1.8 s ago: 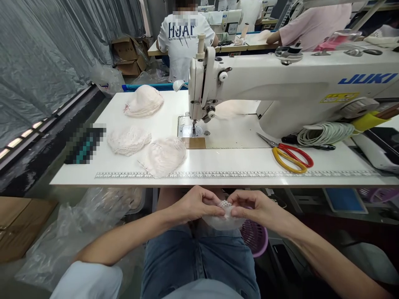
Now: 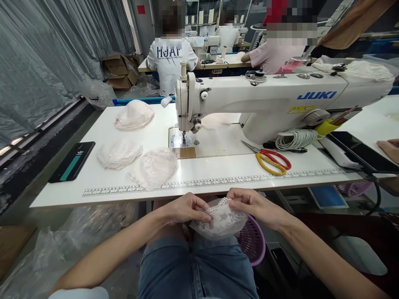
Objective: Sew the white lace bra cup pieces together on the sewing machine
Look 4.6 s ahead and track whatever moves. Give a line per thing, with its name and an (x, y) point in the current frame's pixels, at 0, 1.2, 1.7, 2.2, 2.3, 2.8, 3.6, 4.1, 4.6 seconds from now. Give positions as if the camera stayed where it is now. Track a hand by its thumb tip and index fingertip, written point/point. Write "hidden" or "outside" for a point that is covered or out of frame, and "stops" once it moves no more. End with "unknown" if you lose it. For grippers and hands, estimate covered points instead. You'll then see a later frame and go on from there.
white lace bra cup piece: (221, 220) (267, 172) (270, 166) (272, 162) stops
white lace bra cup piece: (155, 168) (155, 168) (157, 167) (171, 173) (173, 176) (173, 189) (191, 234) (194, 244) (198, 238)
left hand: (214, 221)/(214, 221) (211, 193)/(210, 196) (140, 169)/(148, 168) (167, 182)/(168, 178) (169, 180)/(171, 178) (174, 171)/(168, 163) (190, 241)/(189, 230) (192, 232)/(184, 247) (194, 238)/(192, 244)
right hand: (229, 203)/(233, 207) (266, 143)/(266, 152) unknown

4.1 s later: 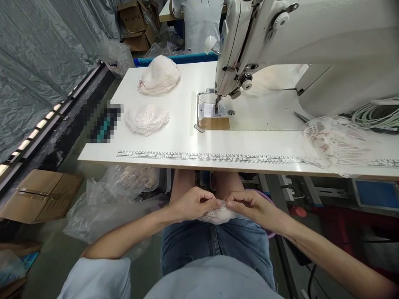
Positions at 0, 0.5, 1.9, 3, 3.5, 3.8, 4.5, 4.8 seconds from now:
left hand: (224, 203)/(212, 215) (224, 209)/(220, 213) (216, 215)/(218, 211) (217, 210)/(224, 213) (211, 214)/(214, 217) (218, 218)/(220, 212) (220, 215)/(217, 215) (212, 217)/(212, 214)
right hand: (226, 204)/(229, 214) (225, 211)/(227, 212) (232, 206)/(233, 207) (237, 207)/(238, 208) (226, 212)/(230, 215) (221, 210)/(228, 215) stops

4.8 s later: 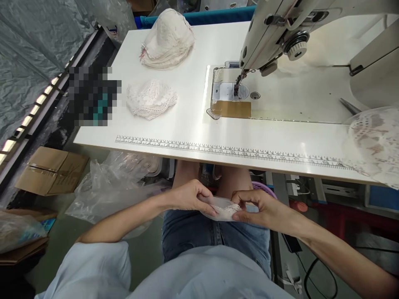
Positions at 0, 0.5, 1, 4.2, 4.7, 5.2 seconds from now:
white lace bra cup piece: (223, 209) (223, 211) (225, 212) hidden (248, 210) (244, 211)
red and yellow handled scissors: (350, 107) (350, 107) (350, 107) outside outside (346, 249)
left hand: (220, 219)/(219, 213) (229, 217)/(219, 216) (227, 217)/(223, 218) unknown
right hand: (230, 214)/(233, 216) (228, 211)/(233, 216) (228, 214)/(234, 216) (383, 108)/(380, 105) unknown

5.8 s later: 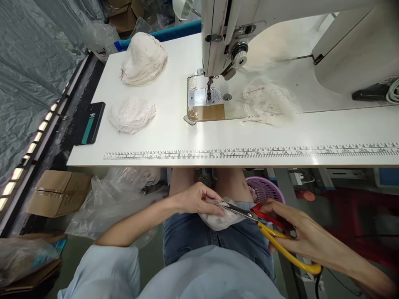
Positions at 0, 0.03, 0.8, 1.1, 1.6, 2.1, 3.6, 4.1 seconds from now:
red and yellow handled scissors: (268, 226) (268, 226) (265, 221) (262, 212) (236, 204) (239, 203) (243, 206) (244, 208)
right hand: (263, 239)/(255, 217) (263, 239)/(255, 218) (261, 230)/(257, 217) (253, 227)/(250, 205) (226, 218)/(234, 197) (225, 211)/(234, 198) (226, 213)/(234, 199) (227, 217)/(233, 201)

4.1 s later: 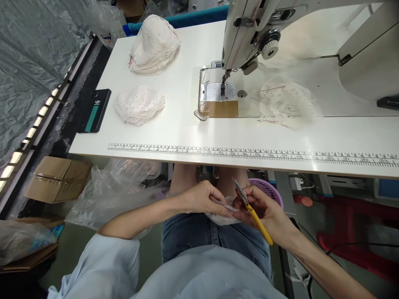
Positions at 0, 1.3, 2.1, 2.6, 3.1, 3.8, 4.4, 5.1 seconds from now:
red and yellow handled scissors: (252, 210) (273, 221) (268, 224) (263, 222) stops
left hand: (235, 218)/(231, 215) (234, 212)/(229, 207) (235, 211)/(231, 205) (234, 212)/(231, 206) (233, 212)/(230, 207) (234, 212)/(232, 206) (238, 213)/(232, 206) (235, 216)/(230, 209)
right hand: (233, 217)/(240, 202) (261, 229)/(259, 208) (258, 232)/(263, 218) (253, 231)/(260, 218) unknown

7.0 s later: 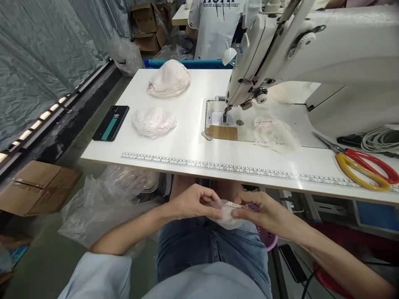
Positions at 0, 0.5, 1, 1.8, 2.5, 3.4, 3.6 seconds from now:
white lace bra cup piece: (228, 215) (217, 217) (217, 217) (215, 217) (221, 215) (220, 223) (221, 224)
left hand: (227, 218)/(225, 211) (219, 211)/(218, 212) (214, 216)/(216, 214) (213, 220)/(216, 217) (208, 228)/(213, 218) (209, 223)/(217, 224) (211, 232)/(221, 225)
right hand: (230, 209)/(240, 218) (221, 216)/(226, 221) (229, 212)/(229, 218) (224, 213)/(227, 219) (231, 207)/(238, 215) (233, 218)/(237, 223) (231, 219)/(235, 224)

